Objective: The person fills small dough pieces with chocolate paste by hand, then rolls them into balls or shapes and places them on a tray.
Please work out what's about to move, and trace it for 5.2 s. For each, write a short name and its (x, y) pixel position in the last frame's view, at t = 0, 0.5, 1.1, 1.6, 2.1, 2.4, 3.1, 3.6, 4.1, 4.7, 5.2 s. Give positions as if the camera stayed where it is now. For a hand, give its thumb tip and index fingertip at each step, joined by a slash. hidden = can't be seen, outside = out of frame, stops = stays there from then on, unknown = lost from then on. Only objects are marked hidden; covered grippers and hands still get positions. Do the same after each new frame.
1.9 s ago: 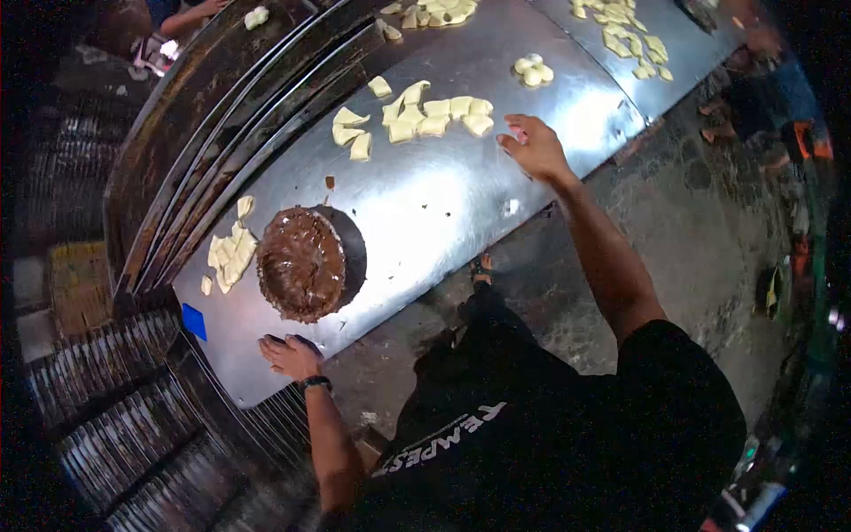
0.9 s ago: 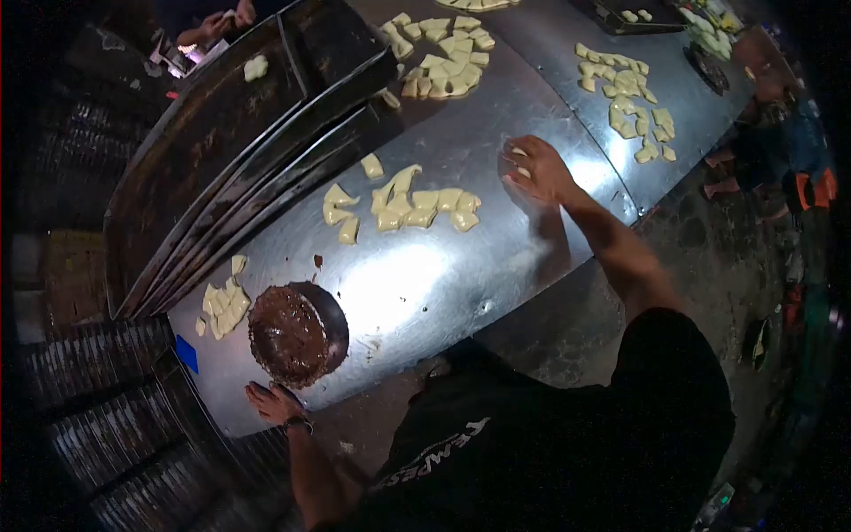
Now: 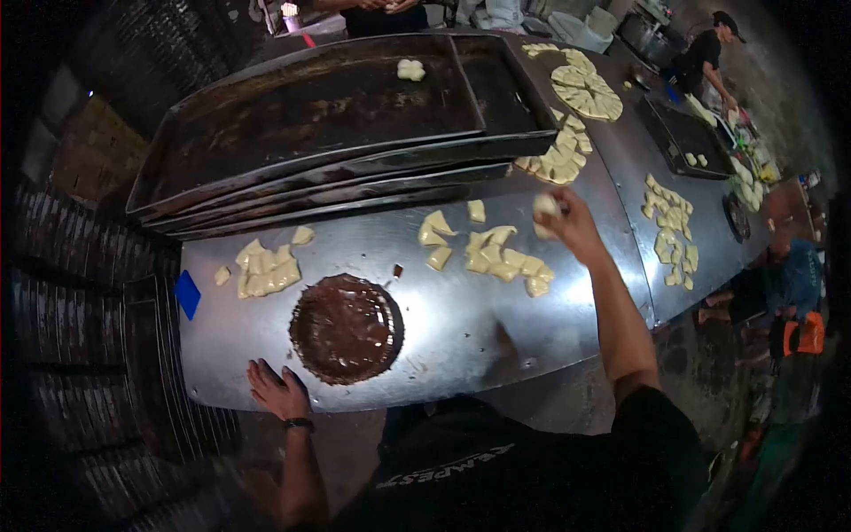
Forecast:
cluster of four dough balls: (547, 214) (407, 113) stops
small pale dough piece: (476, 210) (476, 210) (488, 220) (531, 324) (410, 434) (324, 351) (413, 377) (513, 360) (488, 355) (542, 336) (554, 328)
left hand: (283, 370)/(259, 361) (283, 372)/(259, 361) (288, 397)/(279, 388) (499, 358)/(489, 344) (350, 424)/(347, 398) (284, 407)/(298, 380) (380, 395)/(398, 376) (511, 377)/(510, 363) (482, 386)/(495, 356) (499, 379)/(499, 369) (475, 389)/(474, 377)
right hand: (538, 215)/(543, 197) (394, 84)/(417, 91) (496, 235)/(494, 217) (539, 335)/(532, 318) (398, 450)/(367, 429) (324, 362)/(313, 350) (430, 388)/(395, 367) (531, 356)/(521, 349) (505, 354)/(500, 347) (551, 332)/(551, 329) (571, 319)/(569, 318)

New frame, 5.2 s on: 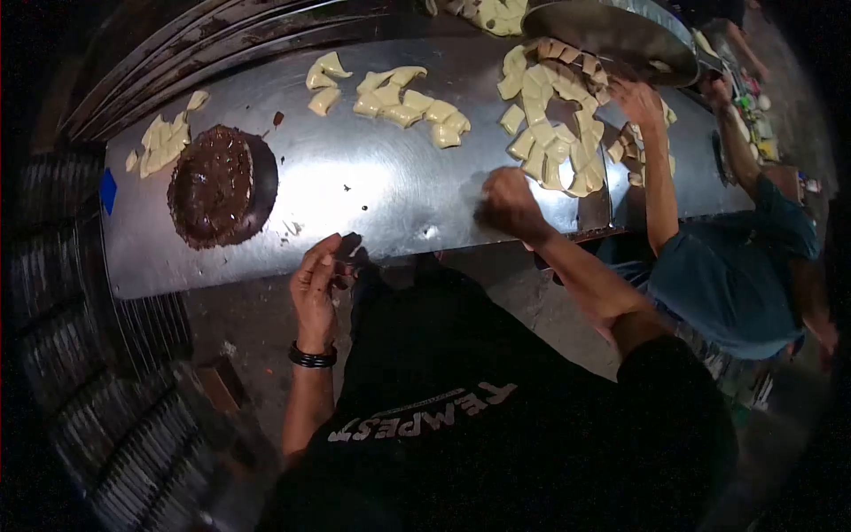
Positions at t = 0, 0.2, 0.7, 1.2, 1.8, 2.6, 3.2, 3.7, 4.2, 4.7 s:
small pale dough piece: (469, 197) (476, 194) (396, 165) stops
small pale dough piece: (521, 145) (521, 145) (521, 145) (519, 153) (330, 286) (192, 212) (419, 222) (354, 215) (430, 187) (398, 212)
left hand: (329, 254)/(338, 240) (286, 245)/(297, 231) (264, 277)/(274, 261) (401, 252)/(405, 236) (270, 256)/(270, 220) (164, 292)/(179, 258) (392, 222)/(396, 214) (327, 220)/(348, 206) (394, 220)/(384, 182) (382, 228)/(382, 222)
right hand: (490, 187)/(487, 184) (480, 184)/(484, 178) (427, 164)/(445, 136) (522, 155)/(529, 147) (316, 298)/(285, 249) (182, 214)/(178, 210) (443, 216)/(426, 202) (358, 212)/(351, 194) (439, 185)/(432, 177) (409, 213)/(403, 198)

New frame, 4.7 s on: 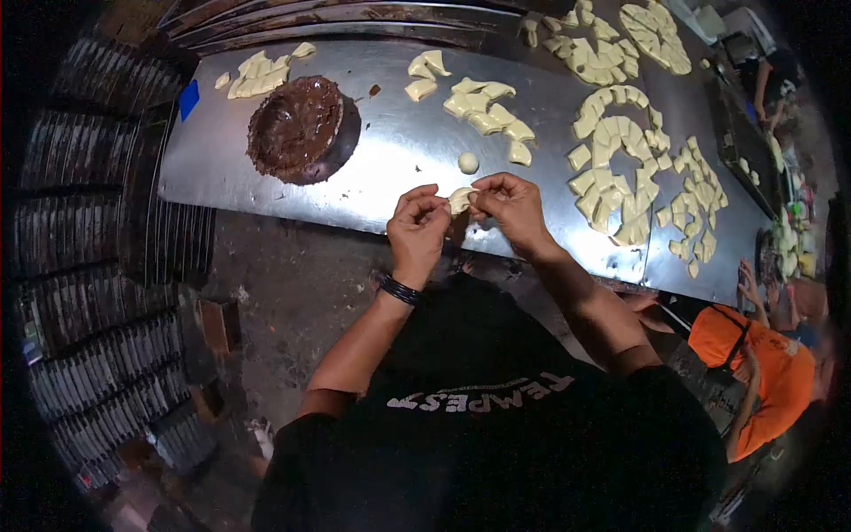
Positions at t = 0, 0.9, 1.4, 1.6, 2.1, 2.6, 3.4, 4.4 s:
small pale dough piece: (460, 201) hidden hidden hidden (484, 177) (489, 171) stops
small pale dough piece: (520, 154) (520, 154) (520, 154) (520, 154) (520, 154) (524, 171) (264, 149) (371, 154)
left hand: (443, 206)/(445, 202) (375, 212)/(382, 203) (417, 162)/(428, 162) (425, 128)/(448, 140) (452, 123)/(465, 140) (453, 156)/(457, 151) (219, 193)/(237, 178) (343, 149)/(354, 143)
right hand: (471, 201)/(469, 188) (524, 203)/(524, 196) (533, 222)/(532, 209) (547, 198)/(555, 192) (493, 158)/(495, 156) (524, 172)/(526, 160) (262, 156)/(255, 142) (387, 155)/(369, 135)

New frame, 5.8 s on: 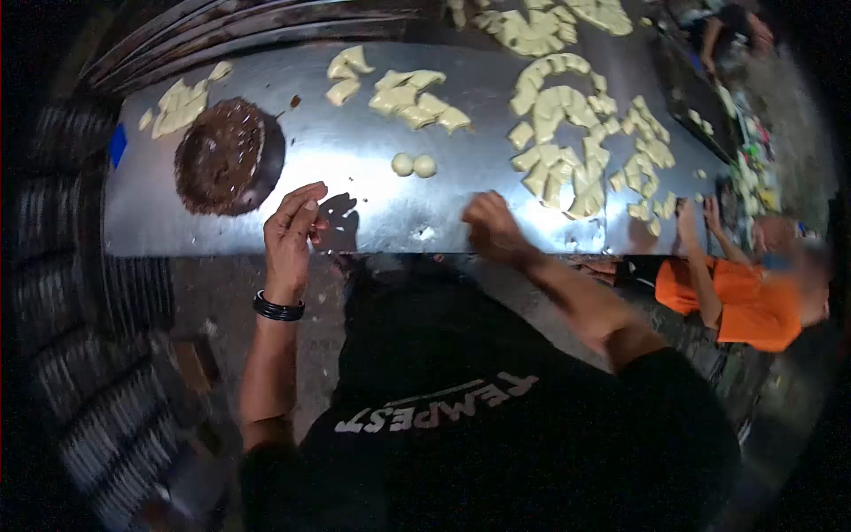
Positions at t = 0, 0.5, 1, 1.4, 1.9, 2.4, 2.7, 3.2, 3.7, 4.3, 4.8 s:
small pale dough piece: hidden hidden (418, 117) (408, 148) stops
small pale dough piece: (453, 120) (453, 120) (452, 118) (450, 117) (479, 168) (298, 230) (215, 186) (225, 161) (388, 195) (348, 199) (255, 227)
left hand: (314, 202)/(324, 192) (360, 213)/(361, 204) (360, 145)/(382, 151) (360, 160)/(368, 158) (429, 172)/(417, 159) (241, 223)/(251, 200) (177, 251)/(198, 226) (152, 231)/(170, 197) (352, 194)/(357, 187) (300, 240)/(333, 207) (177, 275)/(220, 238)
right hand: (473, 221)/(471, 213) (506, 196)/(505, 191) (416, 127)/(423, 121) (444, 116)/(451, 97) (477, 170)/(479, 157) (259, 239)/(245, 218) (198, 191)/(195, 185) (196, 159)/(185, 153) (412, 200)/(391, 179) (347, 206)/(341, 191) (239, 239)/(235, 220)

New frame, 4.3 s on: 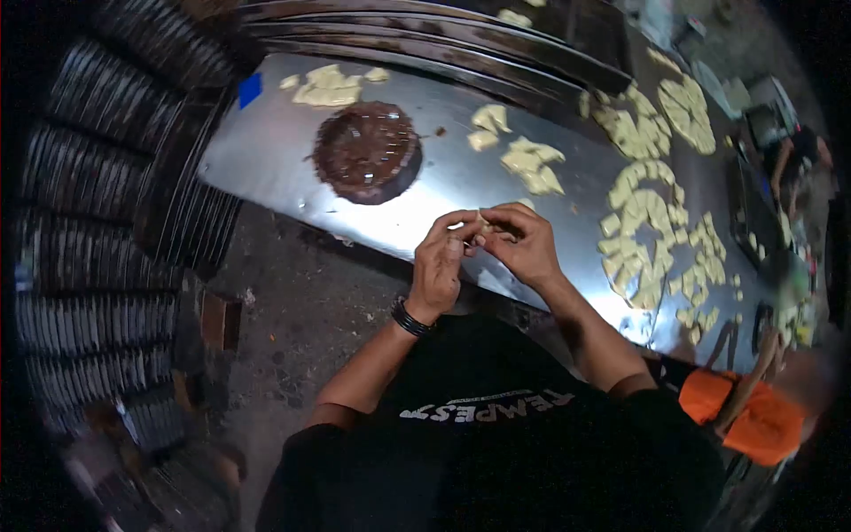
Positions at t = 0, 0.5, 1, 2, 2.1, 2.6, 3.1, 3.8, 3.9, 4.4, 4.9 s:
small pale dough piece: (517, 221) (517, 221) (517, 221) (517, 221) (517, 221) (500, 196) (479, 167) (431, 3) stops
small pale dough piece: (533, 226) (533, 226) (533, 226) (533, 226) (533, 226) (528, 217) (492, 174) (445, 6) stops
small pale dough piece: (525, 203) (525, 203) (525, 203) (525, 203) (525, 203) (506, 178) (482, 147) outside stops
small pale dough piece: (480, 226) (379, 218) (565, 261) (573, 252) (574, 251) (540, 206) (493, 152) (452, 1) stops
small pale dough piece: (497, 116) (497, 116) (497, 116) (497, 116) (497, 116) (497, 116) (497, 116) (497, 116) (497, 116) (502, 111) (439, 159)
left hand: (455, 237)/(478, 226) (304, 220)/(357, 211) (389, 251)/(416, 253) (471, 178)/(486, 192) (490, 162)/(505, 184) (531, 172)/(526, 201) (418, 128)/(438, 132) (263, 102)/(296, 103) (278, 108)/(312, 111) (389, 203)/(419, 201) (407, 164)/(410, 153)
right hand: (486, 230)/(484, 217) (378, 219)/(378, 203) (563, 280)/(565, 268) (583, 258)/(582, 258) (574, 231)/(577, 235) (520, 228)/(529, 210) (479, 143)/(480, 136) outside (514, 20)/(507, 29) (508, 113)/(518, 106) (443, 161)/(451, 146)

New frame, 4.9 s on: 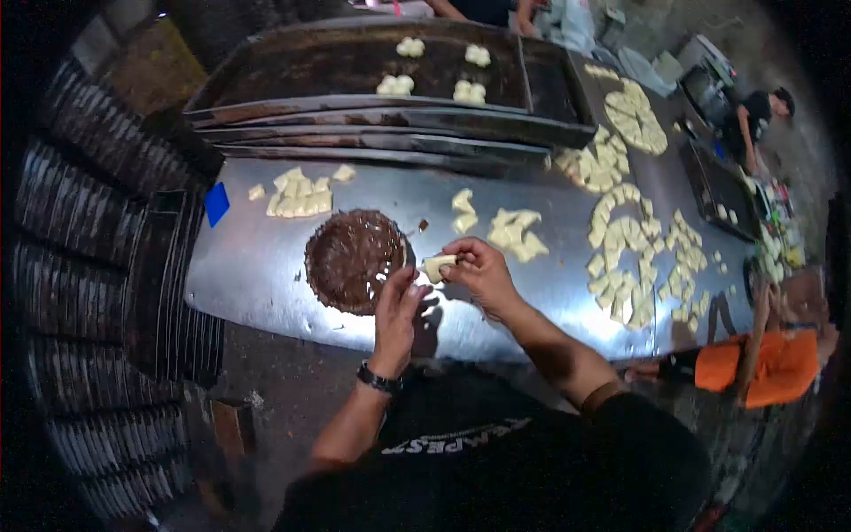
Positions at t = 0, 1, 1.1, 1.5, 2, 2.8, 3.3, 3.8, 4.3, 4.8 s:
small pale dough piece: (437, 267) (474, 392) (447, 377) (332, 284) (329, 278) (505, 345) (539, 315) (546, 311) (554, 307) (485, 266)
left hand: (416, 289)/(412, 272) (447, 372)/(420, 341) (400, 371)/(398, 348) (297, 340)/(310, 319) (267, 322)/(281, 296) (501, 353)/(507, 337) (491, 359)/(500, 344) (502, 366)/(509, 354) (488, 370)/(492, 357) (422, 332)/(432, 321)
right hand: (445, 272)/(447, 254) (473, 391)/(444, 377) (443, 378)/(422, 371) (334, 290)/(326, 282) (325, 270)/(307, 256) (519, 339)/(508, 328) (549, 342)/(544, 334) (553, 326)/(546, 321) (550, 318)/(552, 300) (530, 263)/(537, 237)

